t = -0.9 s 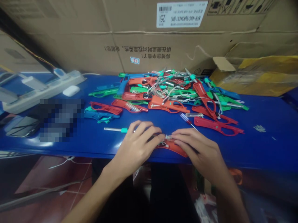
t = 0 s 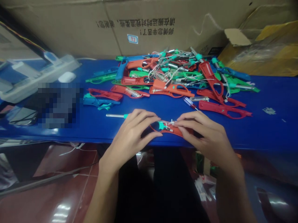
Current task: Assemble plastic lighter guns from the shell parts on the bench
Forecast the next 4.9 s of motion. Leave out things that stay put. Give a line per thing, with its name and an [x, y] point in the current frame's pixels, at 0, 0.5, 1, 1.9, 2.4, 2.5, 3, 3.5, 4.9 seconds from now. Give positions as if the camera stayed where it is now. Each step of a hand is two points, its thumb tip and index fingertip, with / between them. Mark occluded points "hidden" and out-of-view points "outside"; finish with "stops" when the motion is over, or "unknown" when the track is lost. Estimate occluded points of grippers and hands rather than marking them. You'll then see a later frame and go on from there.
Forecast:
left hand: [163, 135]/[163, 121] [162, 134]/[163, 120] [164, 133]/[163, 121] [163, 134]/[162, 123] [165, 136]/[162, 121] [163, 133]/[160, 118] [160, 127]/[159, 120] [155, 121]/[156, 121] [150, 126]/[155, 124]
right hand: [182, 127]/[173, 126] [183, 128]/[173, 128] [182, 129]/[171, 125] [186, 130]/[167, 124] [184, 126]/[169, 125] [181, 126]/[169, 124] [173, 127]/[163, 119] [173, 129]/[161, 121] [173, 129]/[159, 122]

